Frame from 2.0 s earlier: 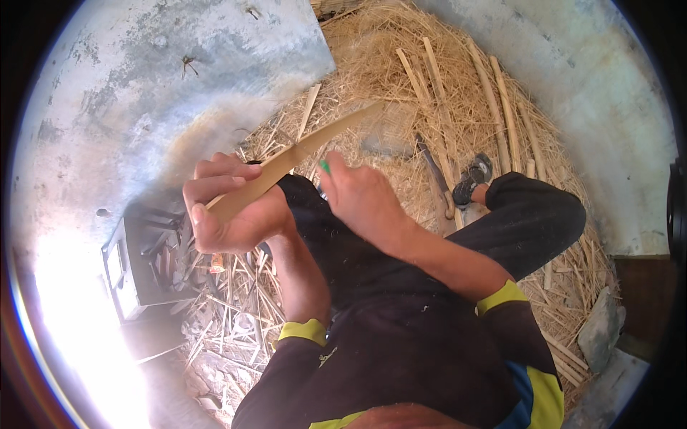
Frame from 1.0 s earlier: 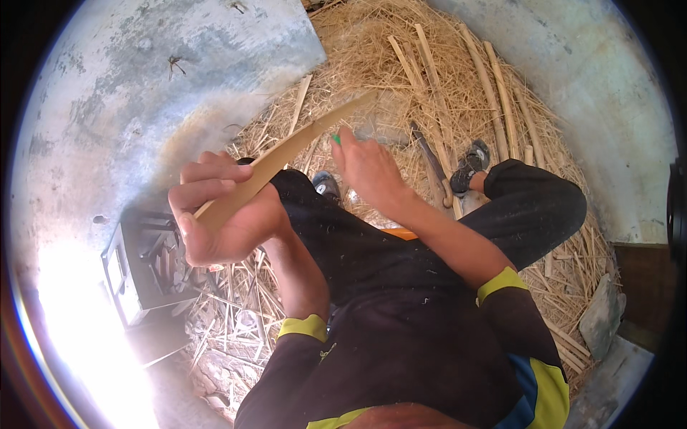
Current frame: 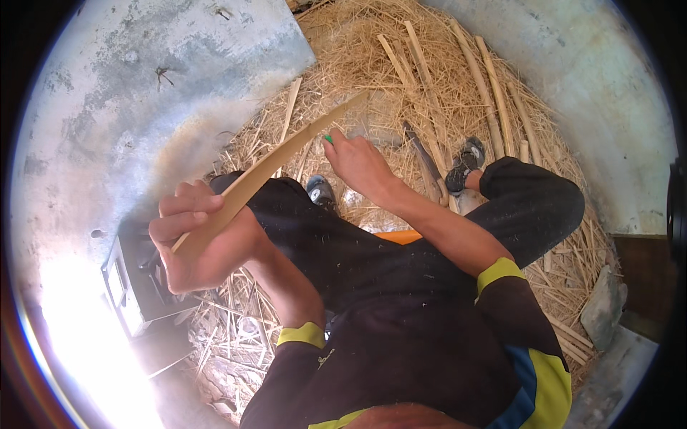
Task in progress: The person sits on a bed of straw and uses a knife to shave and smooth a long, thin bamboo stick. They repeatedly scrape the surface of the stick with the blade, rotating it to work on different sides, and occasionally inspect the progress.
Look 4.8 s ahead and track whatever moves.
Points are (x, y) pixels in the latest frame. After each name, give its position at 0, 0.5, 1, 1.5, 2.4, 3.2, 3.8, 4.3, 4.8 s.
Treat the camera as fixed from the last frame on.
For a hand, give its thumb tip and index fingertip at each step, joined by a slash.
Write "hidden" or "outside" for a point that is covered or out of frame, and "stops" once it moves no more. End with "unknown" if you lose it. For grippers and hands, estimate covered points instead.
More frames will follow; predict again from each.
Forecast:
long thin bamboo strip: (268, 165) (269, 158) (267, 165) (258, 167) (262, 162) (262, 157) (261, 156) (265, 150) (270, 159)
green-handled knife: (327, 138) (352, 135) (328, 144) (328, 135) (346, 127) (327, 141) (340, 122) (369, 113) (355, 140)
left hand: (169, 247)/(196, 221) (167, 246)/(193, 226) (170, 233)/(199, 217) (162, 234)/(190, 219) (163, 249)/(186, 234) (157, 244)/(178, 233) (155, 234)/(177, 235) (154, 239)/(176, 232) (177, 278)/(205, 256)
right hand: (334, 143)/(344, 142) (347, 143)/(355, 144) (326, 152)/(336, 148) (323, 145)/(333, 140) (346, 130)/(356, 130) (330, 142)/(340, 142) (338, 125)/(346, 123) (362, 121)/(369, 119) (336, 128)/(346, 143)

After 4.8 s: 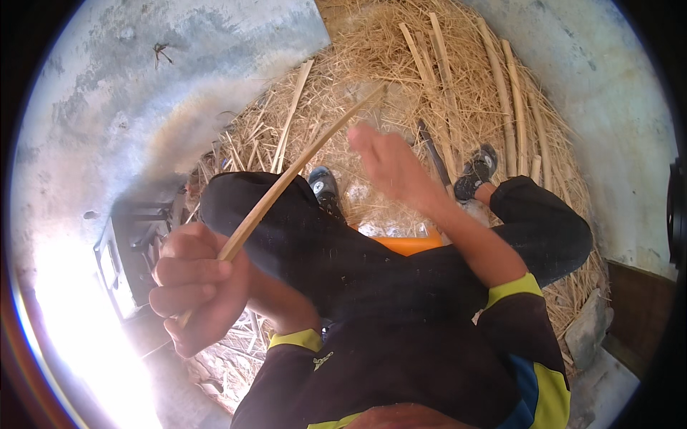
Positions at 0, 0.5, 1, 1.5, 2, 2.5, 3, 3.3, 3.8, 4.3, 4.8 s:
long thin bamboo strip: (283, 180) (299, 221) (311, 227) (315, 222) (286, 210) (320, 177) (288, 209) (298, 210) (283, 208) (291, 196) (290, 197)
green-handled knife: (374, 144) (344, 215) (340, 227) (354, 201) (336, 183) (311, 186) hidden hidden hidden hidden hidden
left hand: (178, 322)/(207, 296) (193, 332)/(258, 315) (210, 332)/(266, 322) (202, 330)/(257, 319) (180, 307)/(226, 300) (178, 299)/(210, 296) (181, 302)/(223, 303) (189, 318)/(232, 312) (179, 306)/(222, 304) (173, 297)/(213, 297) (181, 312)/(219, 307)
right hand: (358, 132)/(365, 147) (347, 220)/(354, 223) (347, 218)/(355, 223) (354, 195)/(363, 199) (336, 188)/(344, 194) (314, 198)/(323, 204) (324, 180)/(329, 189) (331, 170)/(343, 184) (338, 158)/(354, 174) (358, 134)/(371, 154) (347, 151)/(354, 169)

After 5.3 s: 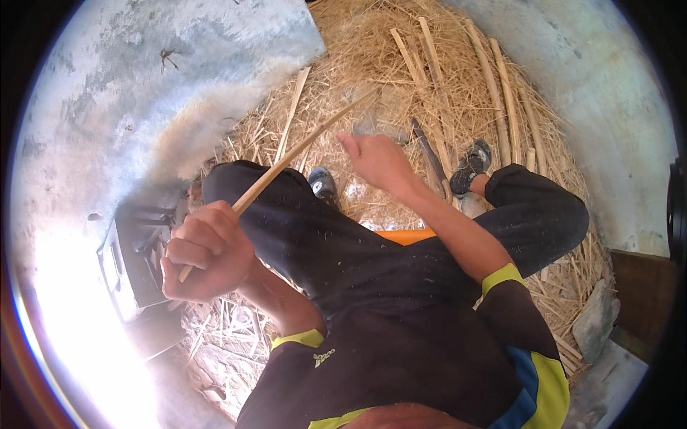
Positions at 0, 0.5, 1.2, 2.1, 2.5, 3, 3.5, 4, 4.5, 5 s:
long thin bamboo strip: (275, 171) (275, 168) (272, 166) (265, 165) (276, 166) (289, 177) (281, 167) (275, 164) (281, 161) (284, 172)
green-handled knife: hidden hidden (324, 136) (336, 131) (342, 128) (339, 141) (340, 139) (339, 123) (362, 123) (382, 116)
left hand: (167, 263)/(205, 268) (160, 264)/(198, 267) (155, 260)/(190, 266) (154, 252)/(184, 263) (149, 264)/(181, 274) (134, 294)/(181, 299) (119, 278)/(169, 280) (113, 268)/(161, 274) (107, 243)/(152, 257) (117, 276)/(170, 280)
right hand: (337, 142)/(352, 160) (334, 137)/(345, 156) (326, 134)/(338, 153) (325, 132)/(342, 145) (337, 136)/(346, 136) (338, 153)/(347, 146) (346, 147)/(356, 142) (348, 135)/(356, 131) (367, 133)/(373, 131) (384, 125)/(388, 122)

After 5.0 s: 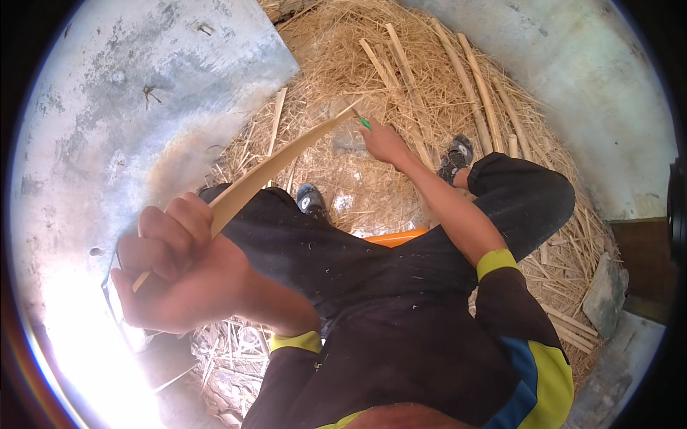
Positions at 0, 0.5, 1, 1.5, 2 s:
long thin bamboo strip: (258, 177) (257, 177) (270, 178) (276, 179) (269, 179)
green-handled knife: (364, 122) (338, 132) (363, 122) (338, 158) (337, 152)
left hand: (120, 270)/(166, 276) (121, 275)/(168, 279) (137, 287)/(186, 295) (154, 301)/(195, 302) (147, 303)/(186, 305)
right hand: (366, 131)/(371, 128) (344, 143)/(351, 138) (359, 138)/(366, 138) (341, 167)/(354, 160) (348, 161)/(355, 154)

